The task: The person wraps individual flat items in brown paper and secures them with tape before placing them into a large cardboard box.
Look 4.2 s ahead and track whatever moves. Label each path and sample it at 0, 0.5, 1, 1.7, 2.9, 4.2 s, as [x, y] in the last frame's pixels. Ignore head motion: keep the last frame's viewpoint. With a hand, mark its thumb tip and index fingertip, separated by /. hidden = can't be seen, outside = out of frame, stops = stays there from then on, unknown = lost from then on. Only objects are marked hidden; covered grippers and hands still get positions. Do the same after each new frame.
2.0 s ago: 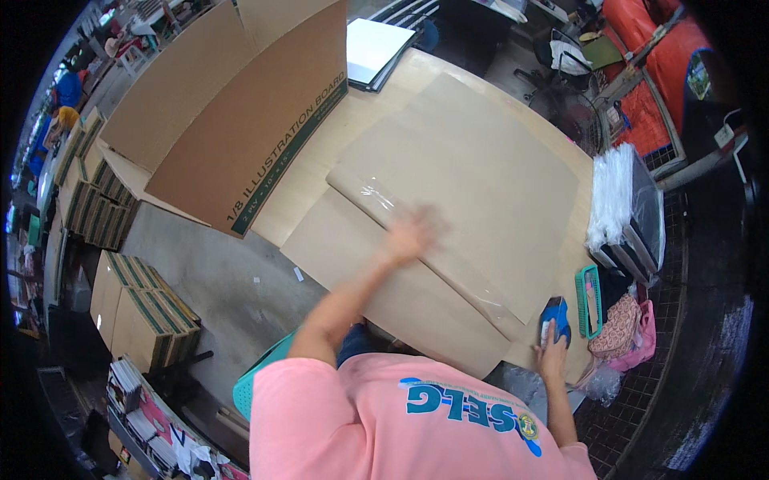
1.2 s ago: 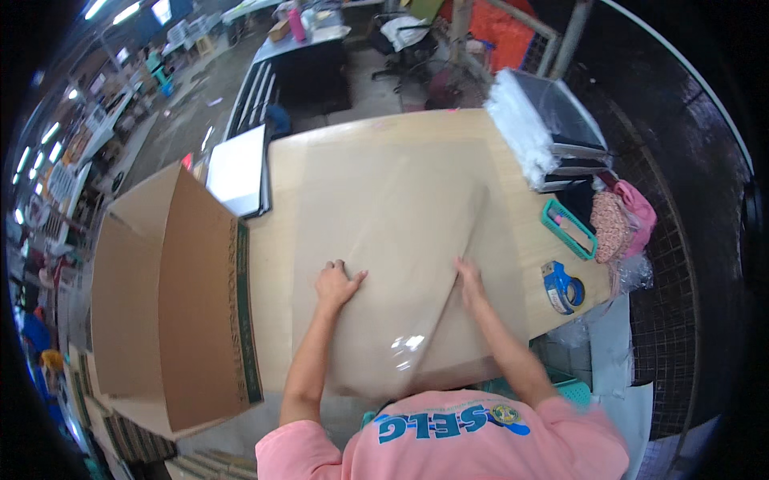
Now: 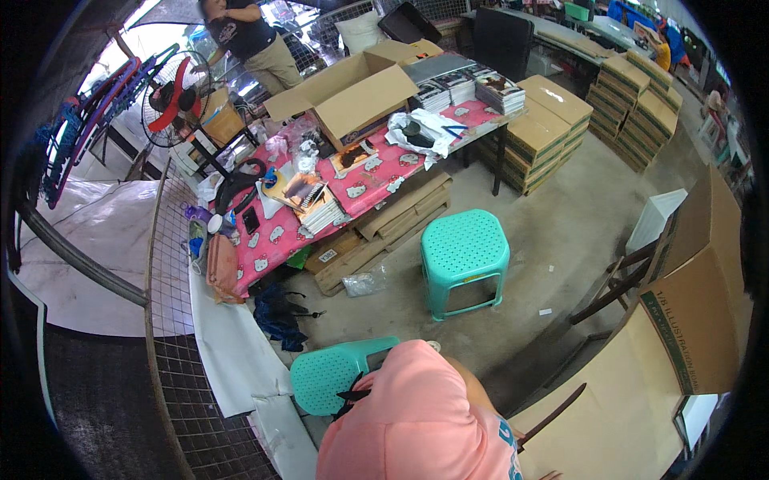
brown paper-wrapped flat package: [577, 442] [580, 444] [601, 417] [617, 445] [584, 465] [579, 475]
left hand: [504, 456]/[527, 454] [509, 453]/[530, 453] [544, 430]/[561, 429] [576, 444]/[582, 449] [587, 407]/[579, 445] [558, 441]/[579, 464]
right hand: outside/[552, 475] [513, 477]/[555, 477] [545, 443]/[583, 435] [552, 437]/[582, 436] [504, 427]/[504, 429] [524, 468]/outside

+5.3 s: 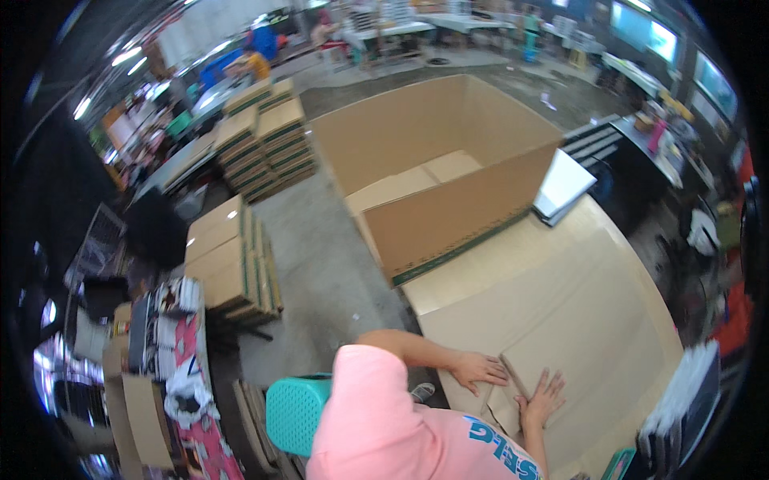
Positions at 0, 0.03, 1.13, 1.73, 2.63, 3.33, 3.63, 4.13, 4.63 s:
blue tape dispenser: outside outside outside outside [582, 446] [542, 415] [548, 422] [555, 475] outside
left hand: [479, 397]/[507, 386] [478, 396]/[506, 384] [494, 362]/[503, 355] [514, 367]/[513, 345] [499, 353]/[485, 330] [500, 356]/[490, 332] [529, 351]/[530, 318] [542, 377]/[558, 353] [507, 410]/[522, 370]
right hand: [517, 401]/[551, 371] [517, 401]/[551, 372] [516, 409]/[524, 398] [525, 374]/[543, 363] [567, 461]/[595, 440] [540, 429]/[546, 404] [534, 424]/[540, 416] outside/[554, 477] [579, 360]/[590, 373]

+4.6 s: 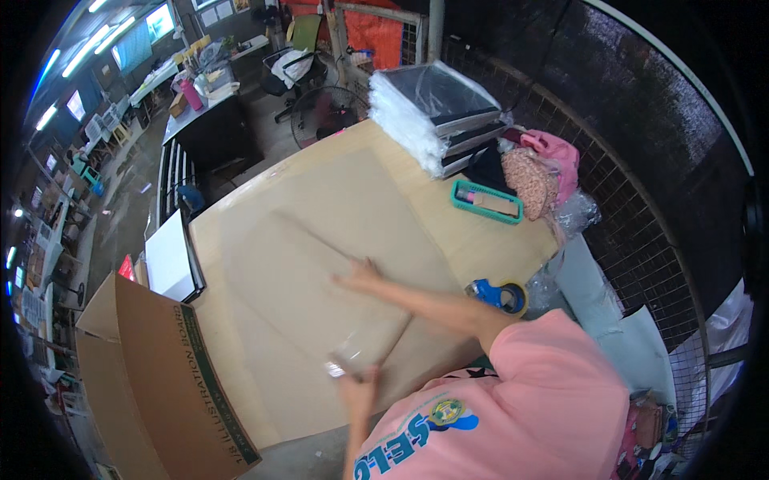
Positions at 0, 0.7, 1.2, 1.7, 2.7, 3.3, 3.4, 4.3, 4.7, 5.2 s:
brown paper-wrapped flat package: [322, 294] [368, 303] [338, 308] [340, 308] [322, 301] [324, 299] [325, 298] [328, 296] [314, 290] [327, 295]
blue tape dispenser: [499, 295] [499, 295] [502, 295] [493, 235] stops
left hand: [373, 367]/[330, 354] [333, 325]/[308, 322] [413, 390]/[396, 369] [409, 333]/[392, 340] [306, 377]/[313, 334] [322, 375]/[330, 347] [322, 369]/[331, 342] [384, 378]/[360, 361] [349, 314]/[326, 287] [350, 360]/[323, 325]
right hand: [331, 279]/[352, 257] [388, 285]/[409, 259] [465, 320]/[463, 282] [414, 305]/[363, 293] [366, 348]/[389, 317] [352, 389]/[355, 375] [378, 402]/[377, 388] [390, 317]/[368, 334] [365, 322]/[338, 301] [387, 334]/[359, 307]

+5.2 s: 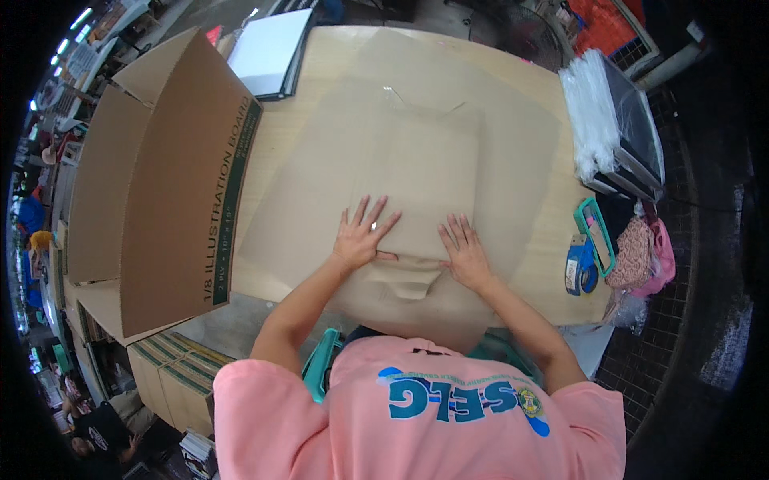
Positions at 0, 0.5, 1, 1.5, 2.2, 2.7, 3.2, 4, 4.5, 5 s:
brown paper-wrapped flat package: [423, 186] [417, 175] [416, 172] [418, 179] [380, 227] [389, 232] [389, 222] [390, 215] [388, 220] [388, 213]
blue tape dispenser: [582, 264] [582, 264] [582, 264] [582, 264] [582, 264] hidden hidden [343, 221] [446, 273] [494, 266]
left hand: [394, 261]/[399, 212] [364, 239]/[383, 205] [366, 282]/[385, 249] [381, 265]/[387, 241] [333, 255]/[337, 239] [368, 243]/[345, 231] [360, 222]/[333, 207] [352, 229]/[318, 225] [356, 224]/[330, 209] [400, 223]/[396, 192]

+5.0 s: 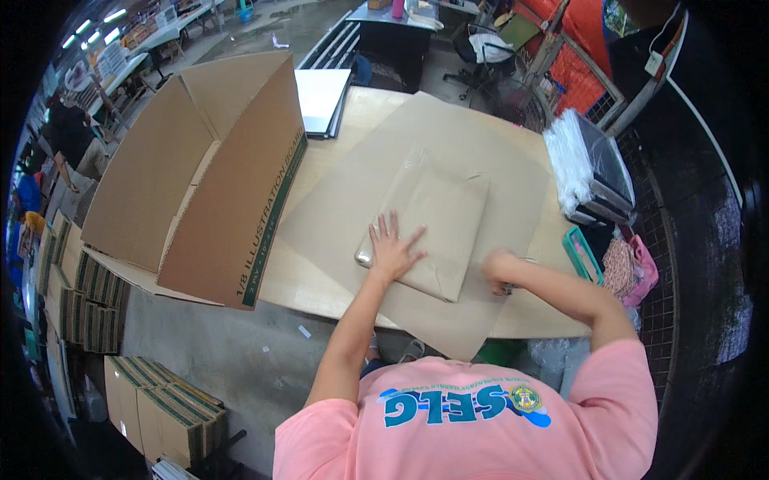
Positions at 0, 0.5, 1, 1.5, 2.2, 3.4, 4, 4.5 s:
brown paper-wrapped flat package: [427, 228] [418, 225] [471, 186] outside [123, 198] [168, 222] hidden hidden
blue tape dispenser: [505, 282] [507, 256] [507, 256] [507, 256] [507, 256] [507, 256] [534, 242] [564, 231]
left hand: [424, 251]/[422, 224] [371, 230]/[357, 208] [425, 188]/[393, 144] unknown
right hand: [508, 294]/[496, 285] [460, 283]/[482, 271] [545, 223]/[538, 201] unknown

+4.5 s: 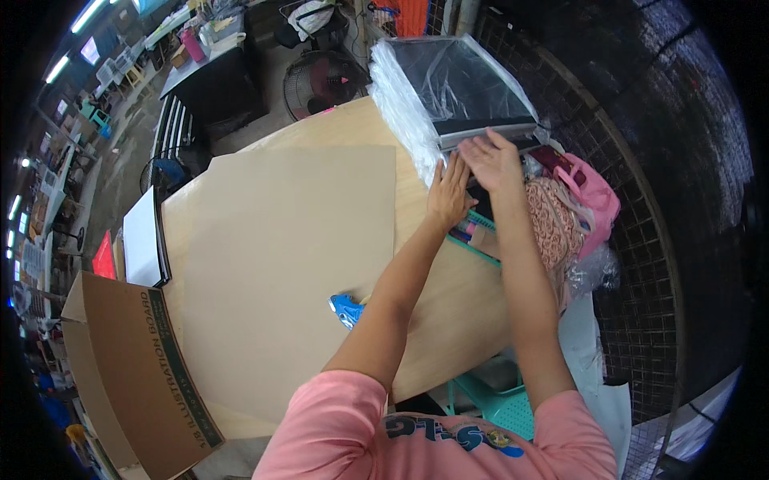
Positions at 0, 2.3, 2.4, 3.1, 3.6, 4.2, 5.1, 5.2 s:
bundle of plastic-sleeved black boards: [454, 86] [448, 106] [450, 131] [483, 214] [344, 225] [302, 320] [322, 286] [336, 309]
large brown paper sheet: [286, 264] [304, 301] [303, 301] [295, 270] stops
left hand: [476, 202]/[466, 159] [307, 371]/[265, 367] [315, 352]/[269, 340] [404, 164]/[389, 166] [221, 300]/[220, 276] [201, 338]/[201, 314] [228, 332]/[220, 315] [242, 332]/[228, 316]
right hand: [487, 127]/[472, 138] [450, 187]/[458, 168] [453, 194]/[463, 190] [527, 289]/[539, 273] [427, 314]/[456, 265] [380, 337]/[392, 301] [403, 304]/[423, 282] [404, 304]/[425, 282]

